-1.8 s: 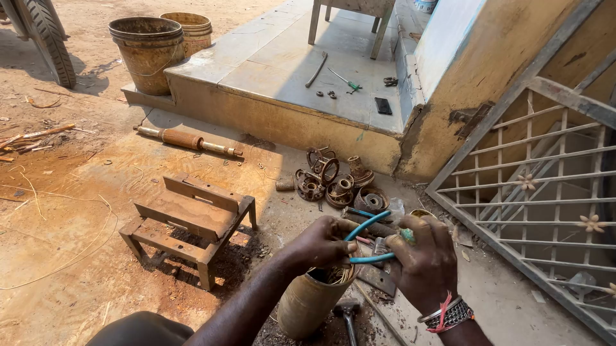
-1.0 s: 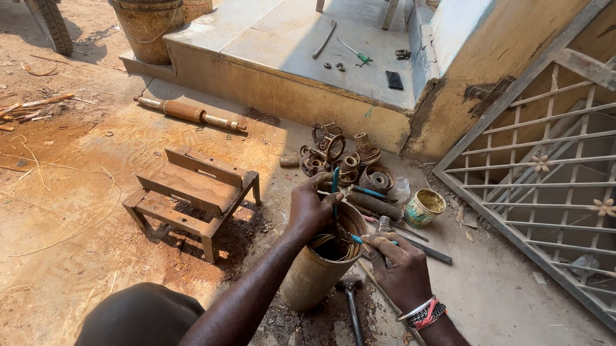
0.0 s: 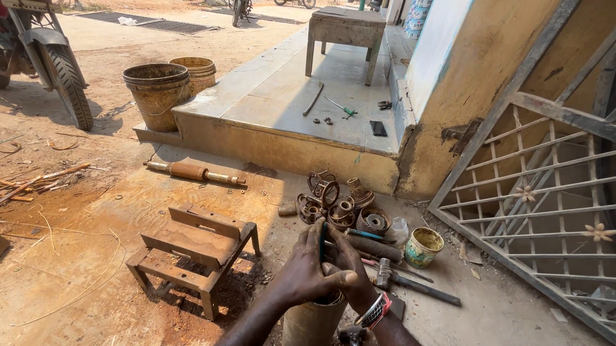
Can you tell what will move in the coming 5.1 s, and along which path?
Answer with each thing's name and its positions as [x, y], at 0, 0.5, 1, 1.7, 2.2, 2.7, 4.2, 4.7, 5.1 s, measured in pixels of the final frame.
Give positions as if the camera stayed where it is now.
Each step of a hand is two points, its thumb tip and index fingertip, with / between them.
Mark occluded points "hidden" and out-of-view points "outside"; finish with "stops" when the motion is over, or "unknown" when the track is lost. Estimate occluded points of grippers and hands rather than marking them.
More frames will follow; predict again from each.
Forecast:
blue-handled cutting pliers: [322, 250] [333, 241] [327, 239] [361, 228] [358, 245] [356, 258] [354, 256] [356, 263] [400, 241]
left hand: [351, 279]/[315, 220] [362, 295]/[321, 223] [354, 289]/[319, 218] [341, 261]/[334, 205] [305, 269]/[310, 237] [321, 298]/[314, 240] [336, 292]/[347, 250] [328, 289]/[344, 242] [325, 296]/[326, 270]
right hand: [320, 264]/[328, 224] [324, 272]/[336, 226] [313, 267]/[331, 218] [341, 223]/[351, 212] [329, 284]/[334, 240] [350, 272]/[353, 268] [346, 268]/[347, 262] [340, 264]/[350, 262] [399, 220]/[415, 221]

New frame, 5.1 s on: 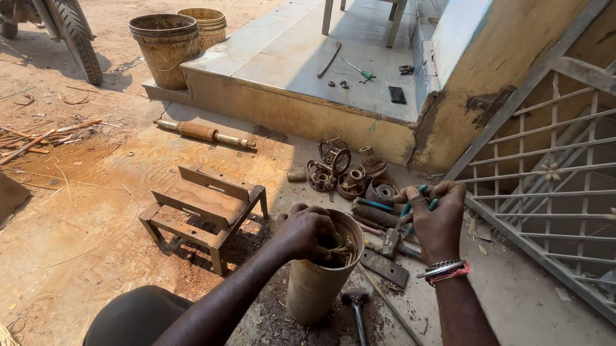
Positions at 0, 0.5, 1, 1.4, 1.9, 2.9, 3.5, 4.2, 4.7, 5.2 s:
blue-handled cutting pliers: [412, 211] [345, 232] [332, 234] [336, 227] [342, 239] [366, 222] stops
cylindrical motor casing with wire windings: [321, 269] [317, 270] [310, 275] [309, 275] [312, 279] [323, 273] [323, 276] stops
left hand: [330, 260]/[332, 236] [331, 253]/[317, 241] [333, 253]/[319, 238] [331, 256]/[314, 241] [327, 251]/[322, 219] [342, 260]/[341, 215] [338, 252]/[343, 216] stops
right hand: [414, 190]/[431, 192] [357, 233]/[356, 185] [346, 244]/[332, 199] [336, 215]/[336, 203] [332, 261]/[346, 214] [355, 234]/[356, 230] stops

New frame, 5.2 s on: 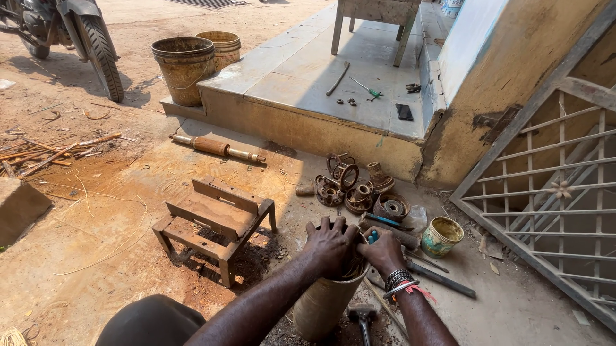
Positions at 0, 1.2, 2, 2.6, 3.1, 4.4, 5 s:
blue-handled cutting pliers: [372, 237] [375, 238] [426, 237] [398, 234] [349, 247] [339, 252] [346, 244]
left hand: [347, 270]/[352, 228] [342, 268]/[348, 250] [340, 260]/[340, 253] [339, 255]/[337, 248] [340, 264]/[344, 244] [342, 268]/[327, 251] [338, 257]/[325, 254]
right hand: [363, 248]/[365, 243] [353, 242]/[364, 246] [434, 209]/[451, 220] [418, 230]/[428, 187] [361, 254]/[349, 219] [345, 269]/[327, 239] [349, 225]/[354, 205]

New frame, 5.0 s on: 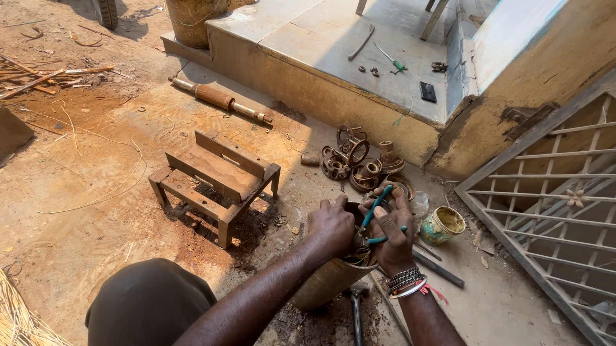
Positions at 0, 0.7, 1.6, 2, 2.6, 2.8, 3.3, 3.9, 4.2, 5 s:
blue-handled cutting pliers: [370, 229] [369, 233] [378, 230] hidden hidden hidden hidden [391, 227] [407, 253] [376, 233]
cylindrical motor casing with wire windings: [333, 269] [334, 266] [338, 264] [336, 258] [338, 258] [340, 258] [339, 264] [341, 264] [344, 263] [339, 267]
left hand: [352, 238]/[338, 233] [342, 228]/[348, 213] [344, 227]/[348, 221] [344, 231]/[348, 222] [343, 233]/[347, 225] [340, 231]/[348, 225] [343, 231]/[349, 229] [349, 244]/[351, 230] [350, 236]/[347, 233] [346, 248]/[338, 229]
right hand: [378, 210]/[384, 188] [349, 251]/[382, 202] [375, 237]/[382, 211] [352, 249]/[383, 207] [354, 251]/[384, 208] [361, 251]/[382, 207] [370, 243]/[384, 206] [372, 234]/[379, 225] [397, 222]/[403, 226] [391, 236]/[399, 184]

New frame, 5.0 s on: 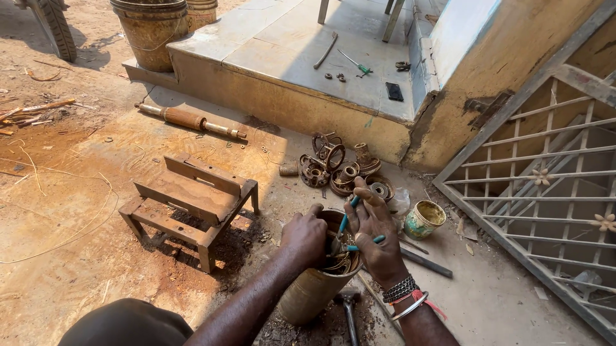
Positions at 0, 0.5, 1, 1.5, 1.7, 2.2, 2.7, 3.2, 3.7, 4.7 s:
blue-handled cutting pliers: [346, 237] [341, 237] [344, 230] [354, 229] [345, 239] [357, 228] [358, 223] [366, 226] [397, 226] [349, 241]
cylindrical motor casing with wire windings: [320, 275] [317, 275] [314, 276] [322, 275] [317, 273] [318, 275] [319, 258] [321, 261] [328, 262] [315, 275]
left hand: [324, 255]/[314, 237] [328, 256]/[315, 233] [325, 259]/[315, 233] [322, 242]/[328, 210] [319, 239]/[324, 213] [316, 236]/[325, 230] [335, 265]/[337, 260] [334, 252]/[326, 250] [336, 264]/[322, 248] [320, 251]/[314, 238]
right hand: [360, 238]/[361, 187] [353, 243]/[347, 197] [357, 205]/[339, 204] [334, 247]/[359, 205] [329, 269]/[357, 215] [353, 238]/[355, 218] [344, 230]/[357, 230] [344, 227]/[365, 233] [397, 210]/[406, 208] [355, 234]/[365, 199]

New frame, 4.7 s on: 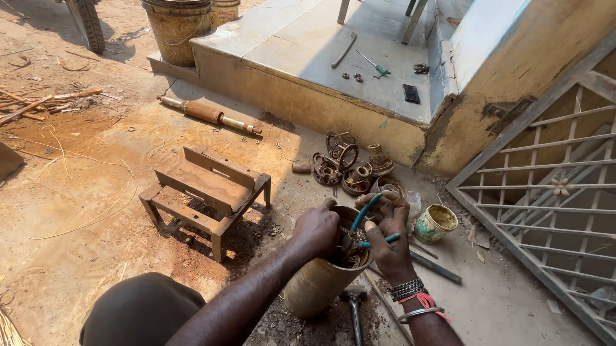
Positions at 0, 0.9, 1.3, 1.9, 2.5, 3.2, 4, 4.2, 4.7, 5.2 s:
blue-handled cutting pliers: [363, 234] [358, 229] [379, 220] [374, 217] [374, 218] [377, 236] [386, 221] [382, 222] [389, 239] [370, 234]
cylindrical motor casing with wire windings: [327, 267] [326, 266] [333, 267] [336, 258] [333, 260] [338, 263] [351, 227] [348, 223] [351, 241] [333, 240]
left hand: [333, 244]/[327, 232] [328, 227]/[336, 217] [337, 243]/[348, 216] [354, 255]/[349, 251] [351, 265]/[341, 261] [344, 236]/[355, 195] [322, 213]/[336, 193] [324, 209]/[337, 187] [327, 226]/[342, 201] [363, 286]/[346, 265]
right hand: [369, 227]/[380, 194] [353, 243]/[368, 216] [370, 230]/[368, 216] [364, 228]/[369, 216] [363, 232]/[368, 219] [351, 255]/[370, 223] [367, 220]/[372, 212] [362, 222]/[368, 213] [367, 243]/[373, 234] [359, 236]/[365, 220]

